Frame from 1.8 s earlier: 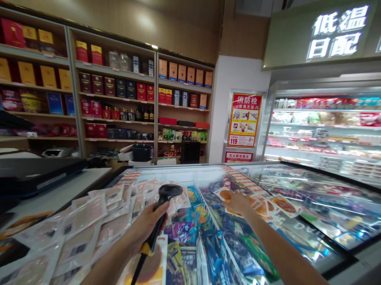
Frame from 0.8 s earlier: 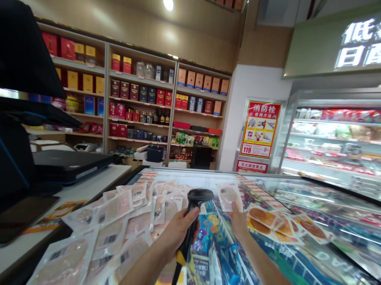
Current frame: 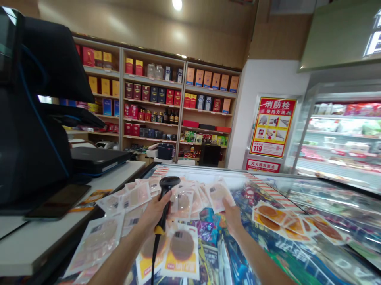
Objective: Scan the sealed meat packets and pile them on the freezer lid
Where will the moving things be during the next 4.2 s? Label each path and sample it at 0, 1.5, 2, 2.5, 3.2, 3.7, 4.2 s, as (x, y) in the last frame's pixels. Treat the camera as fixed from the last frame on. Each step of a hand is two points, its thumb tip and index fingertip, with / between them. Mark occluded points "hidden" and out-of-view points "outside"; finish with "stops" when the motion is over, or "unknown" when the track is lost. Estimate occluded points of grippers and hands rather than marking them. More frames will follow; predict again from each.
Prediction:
black and yellow barcode scanner: (165, 199) (198, 204) (206, 209) (206, 210) (206, 210) (205, 210) (200, 208)
sealed meat packet: (220, 196) (209, 200) hidden hidden hidden hidden hidden
sealed meat packet: (271, 213) (262, 197) (250, 200) (250, 200) (247, 201) stops
left hand: (173, 191)/(171, 202) (205, 199)/(202, 209) (213, 204)/(212, 217) (212, 205)/(211, 217) (212, 206)/(210, 217) (211, 205)/(209, 216) (206, 201)/(204, 211)
right hand: (220, 200)/(218, 202) (269, 199)/(265, 195) (256, 201)/(255, 195) (255, 202)/(254, 195) (254, 203)/(252, 197) (252, 203)/(251, 197) (251, 204)/(249, 198)

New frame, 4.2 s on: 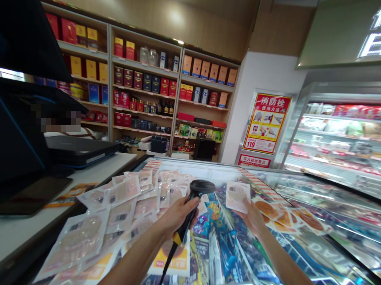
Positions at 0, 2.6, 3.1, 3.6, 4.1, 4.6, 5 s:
black and yellow barcode scanner: (193, 203) (206, 205) (200, 200) (154, 196) (153, 200) (171, 202) (191, 203)
sealed meat packet: (238, 197) (244, 191) (243, 193) (209, 201) (190, 209) (199, 206) (199, 206)
sealed meat packet: (261, 216) (261, 216) (261, 216) (261, 216) (261, 216) (256, 212) (267, 206)
left hand: (200, 197)/(197, 207) (213, 198)/(211, 212) (207, 195)/(204, 206) (164, 190)/(161, 200) (162, 194)/(159, 204) (181, 195)/(177, 206) (200, 197)/(194, 207)
right hand: (243, 199)/(241, 192) (250, 195)/(245, 194) (249, 196)/(244, 195) (219, 195)/(214, 201) (201, 200)/(198, 197) (251, 215)/(249, 206) (259, 202)/(256, 203)

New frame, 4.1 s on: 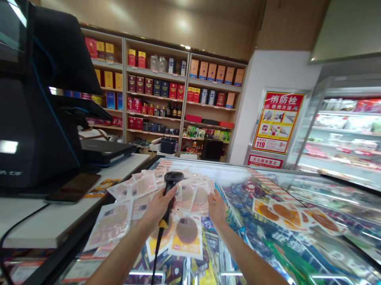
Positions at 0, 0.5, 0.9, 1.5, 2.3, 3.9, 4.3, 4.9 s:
black and yellow barcode scanner: (170, 192) (185, 195) (202, 195) (216, 204) (218, 206) (156, 192) (177, 191) (206, 193)
sealed meat packet: (203, 197) (210, 195) (210, 195) (210, 195) (210, 195) hidden hidden hidden
sealed meat packet: (266, 211) (264, 209) (275, 202) (250, 184) (248, 184) (203, 203) stops
sealed meat packet: (287, 215) (287, 215) (287, 215) (287, 215) (287, 215) (287, 215) (287, 215) (270, 190)
left hand: (177, 187)/(174, 196) (193, 189)/(190, 199) (210, 191)/(205, 200) (225, 200)/(221, 210) (225, 200)/(221, 212) (165, 186)/(161, 196) (186, 187)/(182, 196) (215, 191)/(209, 201)
right hand: (210, 196)/(207, 193) (259, 212)/(258, 203) (267, 200)/(264, 201) (259, 184)/(257, 184) (256, 184)/(256, 184) (211, 192)/(212, 188) (249, 198)/(252, 193) (274, 194)/(274, 195)

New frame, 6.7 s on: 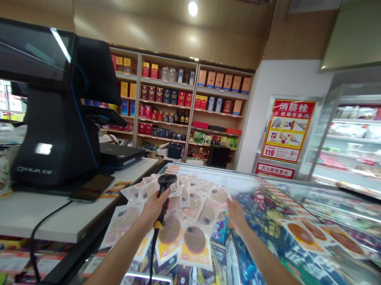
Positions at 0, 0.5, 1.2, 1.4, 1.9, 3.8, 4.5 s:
black and yellow barcode scanner: (163, 194) (178, 196) (208, 199) (209, 199) (214, 201) (169, 193) (169, 196)
sealed meat packet: (301, 234) (301, 234) (298, 225) (308, 224) (262, 201) (219, 196) (214, 201)
left hand: (172, 188)/(169, 198) (186, 192)/(183, 202) (216, 196)/(211, 206) (218, 196)/(213, 206) (222, 198)/(216, 207) (177, 189)/(173, 198) (177, 191)/(173, 200)
right hand: (227, 199)/(223, 201) (228, 194)/(226, 193) (291, 230)/(291, 232) (298, 228)/(292, 226) (271, 203)/(268, 202) (230, 195)/(227, 194) (223, 196)/(222, 192)

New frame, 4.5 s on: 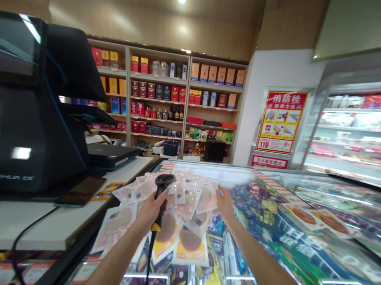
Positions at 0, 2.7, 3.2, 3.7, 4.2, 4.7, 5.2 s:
black and yellow barcode scanner: (161, 195) (204, 203) (200, 200) (179, 194) (175, 194) (199, 194) (210, 195)
sealed meat packet: (304, 216) (240, 183) (231, 188) (220, 193) (214, 192) (214, 192) hidden
sealed meat packet: (332, 223) (332, 223) (332, 223) (332, 223) (332, 223) (326, 217) (299, 208)
left hand: (169, 190)/(166, 198) (210, 201)/(207, 211) (207, 198)/(205, 207) (186, 190)/(182, 200) (183, 189)/(179, 199) (206, 191)/(203, 200) (219, 193)/(214, 202)
right hand: (218, 191)/(217, 187) (248, 186)/(246, 185) unknown

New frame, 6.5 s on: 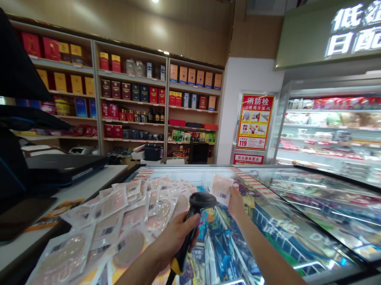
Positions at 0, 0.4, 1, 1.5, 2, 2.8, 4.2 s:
black and yellow barcode scanner: (194, 219) (167, 207) (156, 205) (153, 208) (151, 211) (144, 206) (158, 211)
sealed meat packet: (222, 190) (205, 190) (198, 198) (193, 198) (203, 204) (200, 208) (200, 208)
left hand: (200, 212)/(199, 226) (174, 203)/(171, 213) (162, 200)/(162, 210) (159, 203)/(159, 213) (153, 203)/(158, 212) (142, 197)/(154, 199) (160, 203)/(166, 212)
right hand: (229, 187)/(229, 187) (216, 187)/(215, 187) (206, 189)/(203, 195) (196, 190)/(197, 186) (205, 204)/(208, 199) (163, 246)/(162, 215) (196, 191)/(201, 187)

